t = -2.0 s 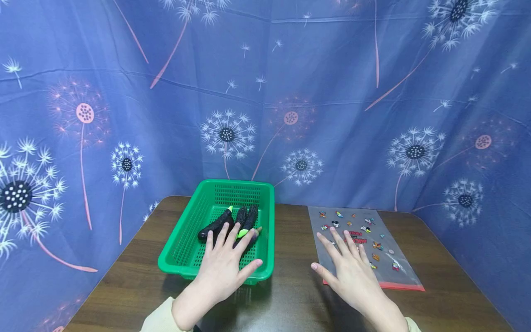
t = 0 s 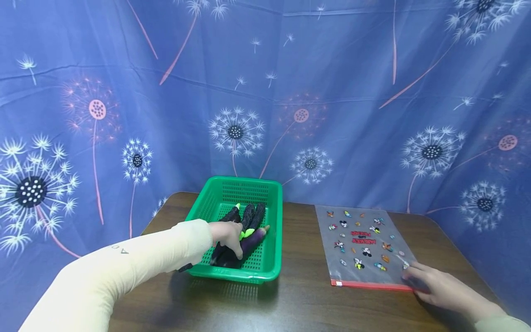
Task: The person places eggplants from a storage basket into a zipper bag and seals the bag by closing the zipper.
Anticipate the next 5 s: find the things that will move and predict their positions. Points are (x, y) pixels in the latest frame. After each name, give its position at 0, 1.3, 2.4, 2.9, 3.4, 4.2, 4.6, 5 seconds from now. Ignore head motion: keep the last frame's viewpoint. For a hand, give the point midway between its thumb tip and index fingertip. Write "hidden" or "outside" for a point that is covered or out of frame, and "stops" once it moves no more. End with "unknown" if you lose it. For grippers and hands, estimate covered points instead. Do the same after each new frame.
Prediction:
long purple eggplant with pale stem: (244, 247) (240, 247) (239, 226) (246, 219) (255, 216) (286, 219) (305, 226) (321, 237)
clear cartoon-printed zipper bag with red zip: (364, 246) (357, 244) (348, 242) stops
left hand: (246, 246) (238, 250) (239, 230) (245, 225) (251, 224) (280, 228) (298, 235) (314, 245)
right hand: (419, 290) (411, 280) (398, 270) (400, 268) (394, 265) stops

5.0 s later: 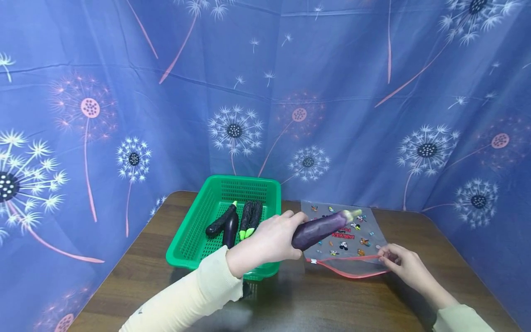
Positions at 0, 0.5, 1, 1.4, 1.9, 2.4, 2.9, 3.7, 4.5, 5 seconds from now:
long purple eggplant with pale stem: (317, 231) (328, 243) (338, 256) (340, 266) (342, 268) (345, 269) (349, 269) (357, 265) (354, 268) (352, 269)
left hand: (311, 240) (323, 251) (334, 266) (335, 276) (338, 278) (342, 280) (347, 284) (357, 276) (349, 291) (341, 287)

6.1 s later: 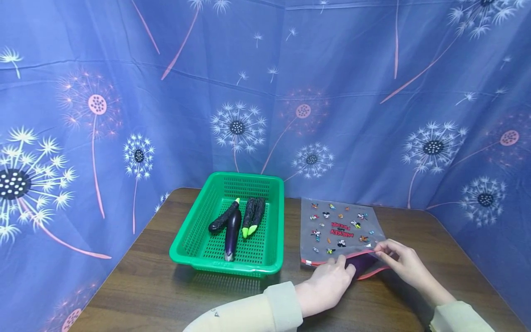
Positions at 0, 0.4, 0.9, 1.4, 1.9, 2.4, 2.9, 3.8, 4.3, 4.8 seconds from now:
long purple eggplant with pale stem: (358, 265) (361, 262) (363, 258) (364, 255) (365, 253) (366, 250) (366, 249) (365, 250) (364, 257) (364, 257)
left hand: (352, 280) (359, 279) (364, 276) (365, 271) (369, 271) (372, 267) (373, 264) (373, 276) (365, 268) (351, 246)

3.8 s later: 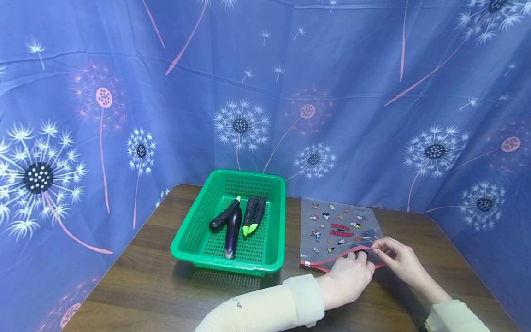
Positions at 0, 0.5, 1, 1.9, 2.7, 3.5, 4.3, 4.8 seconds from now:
left hand: (372, 277) (364, 269) (351, 247) (309, 220) (270, 211) (251, 217) (244, 228) (237, 230)

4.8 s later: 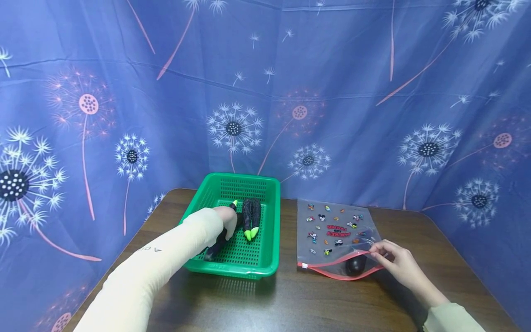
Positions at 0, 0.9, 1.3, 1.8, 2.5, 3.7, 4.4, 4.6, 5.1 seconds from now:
glossy dark eggplant: (220, 239) (223, 236) (221, 235) (222, 233) (223, 224) (226, 213) (230, 213) (234, 213) (245, 219)
left hand: (232, 233) (234, 226) (234, 224) (237, 221) (236, 214) (241, 205) (245, 205) (248, 205) (260, 212)

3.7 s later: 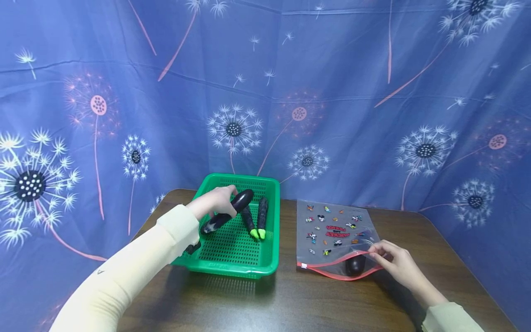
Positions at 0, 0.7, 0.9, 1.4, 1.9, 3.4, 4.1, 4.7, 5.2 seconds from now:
glossy dark eggplant: (228, 211) (232, 211) (236, 211) (249, 215) (261, 222) (302, 240) (317, 243) (327, 256) (333, 265)
left hand: (241, 205) (245, 205) (248, 205) (260, 211) (272, 218) (316, 238) (330, 245) (337, 260) (343, 271)

